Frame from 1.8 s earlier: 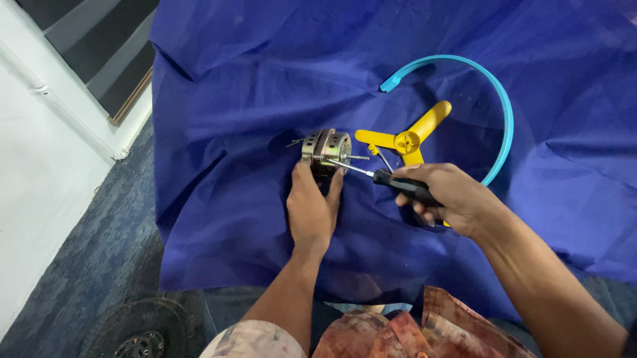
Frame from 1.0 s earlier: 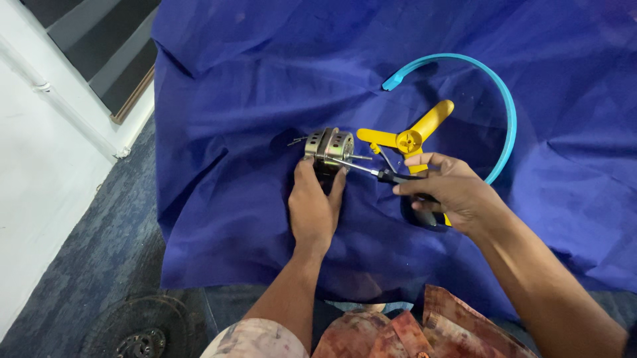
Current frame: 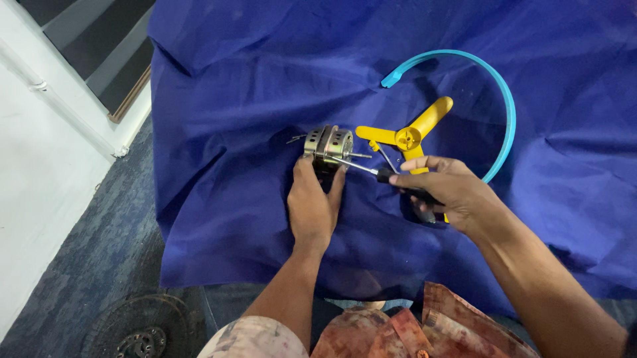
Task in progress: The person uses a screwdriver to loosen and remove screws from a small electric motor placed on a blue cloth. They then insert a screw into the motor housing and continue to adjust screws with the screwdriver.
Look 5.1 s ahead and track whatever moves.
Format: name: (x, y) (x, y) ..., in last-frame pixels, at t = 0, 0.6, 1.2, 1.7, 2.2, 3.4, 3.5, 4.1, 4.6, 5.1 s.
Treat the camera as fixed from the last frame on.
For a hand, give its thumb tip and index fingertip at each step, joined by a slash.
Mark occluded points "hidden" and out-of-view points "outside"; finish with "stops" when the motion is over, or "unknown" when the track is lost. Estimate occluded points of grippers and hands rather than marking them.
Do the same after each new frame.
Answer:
black-handled screwdriver: (385, 176) (385, 177) (385, 175) (386, 173) (383, 174) (388, 171) (387, 173) (387, 172) (388, 160) (388, 158)
right hand: (396, 179)/(403, 172) (390, 177)/(396, 165) (391, 178)/(397, 172) (399, 175)/(401, 165) (400, 172)/(403, 167) (405, 180)/(415, 149) (408, 163)/(404, 172) (413, 160)/(402, 169) (407, 142)/(401, 163) (402, 154)/(397, 157)

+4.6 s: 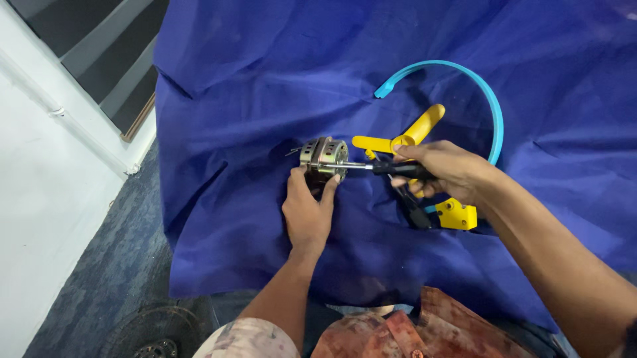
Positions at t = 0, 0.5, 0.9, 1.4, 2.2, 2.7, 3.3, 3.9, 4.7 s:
right hand: (397, 150)/(394, 170) (392, 162)/(389, 165) (393, 170)/(390, 146) (394, 159)/(394, 151) (392, 159)/(390, 175) (385, 159)/(389, 182) (396, 160)/(388, 174) (390, 163)/(387, 172) (386, 176)/(385, 170)

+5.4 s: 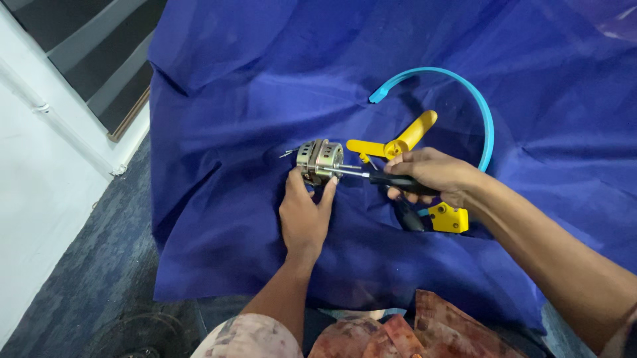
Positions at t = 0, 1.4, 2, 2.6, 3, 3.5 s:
black-handled screwdriver: (378, 177) (373, 175) (367, 180) (390, 167) (366, 188) (365, 204)
left hand: (334, 181)/(303, 168) (328, 176)/(300, 168) (325, 176)/(301, 170) (332, 178)/(299, 164) (307, 176)/(297, 162) (309, 180)/(299, 170)
right hand: (386, 167)/(387, 177) (381, 164)/(377, 173) (372, 174)/(367, 175) (394, 170)/(394, 179) (368, 200)/(369, 191) (349, 169)/(351, 166)

